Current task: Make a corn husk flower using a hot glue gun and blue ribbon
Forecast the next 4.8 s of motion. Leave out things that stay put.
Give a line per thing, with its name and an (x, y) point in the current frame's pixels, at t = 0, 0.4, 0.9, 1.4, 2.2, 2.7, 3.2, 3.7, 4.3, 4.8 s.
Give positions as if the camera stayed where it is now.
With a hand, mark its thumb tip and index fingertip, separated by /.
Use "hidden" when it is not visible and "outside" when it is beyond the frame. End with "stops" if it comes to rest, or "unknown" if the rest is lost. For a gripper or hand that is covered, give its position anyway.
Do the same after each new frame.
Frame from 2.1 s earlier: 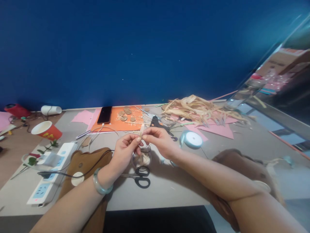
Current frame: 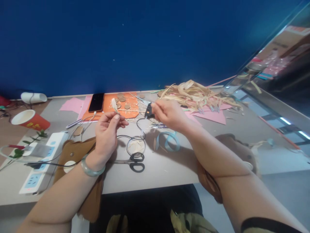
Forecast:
corn husk flower piece: (115, 106) (119, 107) (120, 108) (121, 108) (122, 109) (123, 109) (124, 110) stops
left hand: (119, 114)/(117, 115) (122, 116)/(120, 116) (123, 117)/(121, 117) (123, 117)/(122, 117) (124, 117)/(123, 117) (124, 117)/(123, 118) (125, 118)/(124, 118) stops
right hand: (152, 107)/(157, 117) (151, 125)/(152, 130) unknown

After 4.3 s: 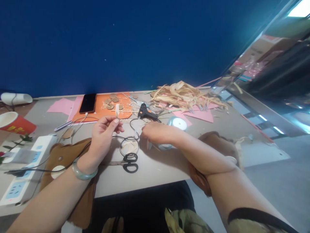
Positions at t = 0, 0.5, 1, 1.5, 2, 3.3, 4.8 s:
corn husk flower piece: (117, 111) (118, 112) (120, 114) (122, 114) (122, 113) (127, 116) (127, 119)
small corn husk petal: hidden hidden (134, 126) (133, 124) (133, 116) stops
left hand: (118, 119)/(117, 119) (119, 119)/(117, 119) (121, 120)/(121, 121) (123, 121)/(122, 123) (123, 121)/(122, 122) (127, 125)/(126, 124) (130, 128)/(128, 122)
right hand: (150, 135)/(150, 140) (149, 143)/(148, 143) (136, 126)/(135, 121) (133, 126)/(133, 116) (132, 117)/(134, 118) (129, 120)/(134, 124) (130, 120)/(134, 123)

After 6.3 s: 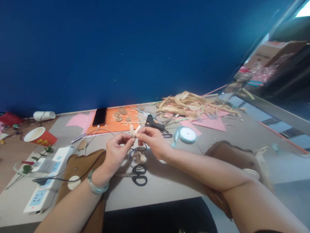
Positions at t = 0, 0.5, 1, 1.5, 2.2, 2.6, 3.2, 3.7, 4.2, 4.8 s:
corn husk flower piece: (132, 131) (133, 132) (133, 133) (135, 133) (135, 132) (134, 131) (128, 127) (126, 125) (122, 123) (119, 122)
small corn husk petal: (138, 129) (138, 130) (138, 130) (138, 130) (139, 129) (139, 129) (133, 125) (132, 124) (128, 121) (125, 120)
black hot glue gun: (152, 122) (152, 122) (152, 122) (152, 122) (152, 122) (152, 122) (152, 122) (150, 122) (153, 111) (155, 105)
left hand: (135, 139)/(133, 141) (136, 140)/(134, 141) (135, 139)/(133, 140) (136, 140)/(135, 141) (135, 139)/(134, 140) (135, 137)/(133, 139) (129, 133)/(128, 134) (129, 132)/(127, 133) (124, 129)/(124, 131) (122, 128)/(122, 130)
right hand: (136, 134)/(138, 137) (135, 135)/(138, 139) (134, 138)/(138, 139) (133, 137)/(138, 139) (135, 136)/(141, 137) (135, 137)/(138, 138) (151, 114)/(150, 119) (155, 126)/(155, 123) (157, 116)/(157, 109) (154, 110)/(157, 113)

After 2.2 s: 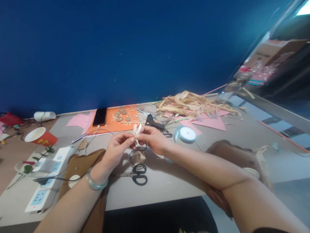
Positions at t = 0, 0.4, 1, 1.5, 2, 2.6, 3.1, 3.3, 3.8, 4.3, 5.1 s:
corn husk flower piece: (135, 131) (134, 131) (128, 127) (126, 125) (122, 123) stops
small corn husk petal: (139, 129) (139, 129) (133, 125) (132, 124) (128, 121) stops
black hot glue gun: (152, 122) (152, 122) (152, 122) (150, 122) (153, 111) (155, 105) (157, 104) (158, 104) (159, 104) (163, 104) (134, 131)
left hand: (135, 138)/(134, 140) (135, 137)/(133, 139) (129, 133)/(128, 134) (128, 132)/(127, 133) (124, 129)/(124, 131) (122, 128)/(122, 130) (123, 128)/(123, 130) stops
right hand: (135, 136)/(140, 137) (135, 137)/(138, 137) (150, 114)/(149, 119) (155, 126)/(155, 123) (157, 116)/(157, 109) (154, 110)/(157, 113) (156, 108)/(158, 111) (155, 108)/(158, 111) unknown

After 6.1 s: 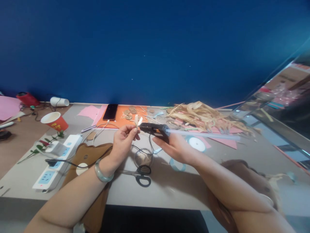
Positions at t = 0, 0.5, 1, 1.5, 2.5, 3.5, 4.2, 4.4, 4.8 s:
corn husk flower piece: (137, 121) (137, 121) (137, 121) (142, 126) (135, 121) (146, 130) (148, 132) stops
small corn husk petal: (140, 121) (141, 121) (141, 121) (147, 126) (139, 120) (151, 129) stops
black hot glue gun: (155, 131) (155, 131) (155, 131) (169, 122) (153, 133) (168, 123) stops
left hand: (138, 128)/(136, 129) (138, 127)/(136, 129) (139, 128)/(137, 129) (144, 134)/(141, 135) (137, 127)/(134, 129) (147, 138)/(144, 138) (147, 140)/(145, 139) stops
right hand: (154, 137)/(150, 135) (154, 138)/(151, 137) (154, 138)/(151, 136) (153, 133)/(156, 132) (149, 138)/(145, 132) (151, 134)/(156, 132) (150, 135)/(155, 135) stops

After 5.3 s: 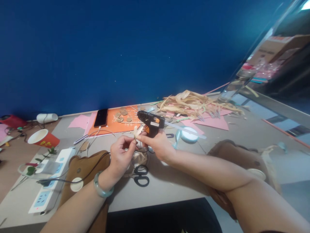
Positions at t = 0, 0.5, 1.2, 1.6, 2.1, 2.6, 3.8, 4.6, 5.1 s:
corn husk flower piece: (136, 133) (135, 133) (134, 133) (134, 132) (133, 131) (132, 130) (128, 131) (127, 132) (127, 134)
small corn husk petal: (139, 130) (139, 130) (139, 130) (139, 130) (138, 129) (133, 127) (129, 127) (128, 129) (128, 131)
left hand: (136, 141)/(135, 142) (135, 141)/(134, 142) (134, 140)/(133, 141) (134, 140)/(132, 141) (134, 139)/(131, 141) (133, 137)/(131, 137) (133, 136)/(132, 142) stops

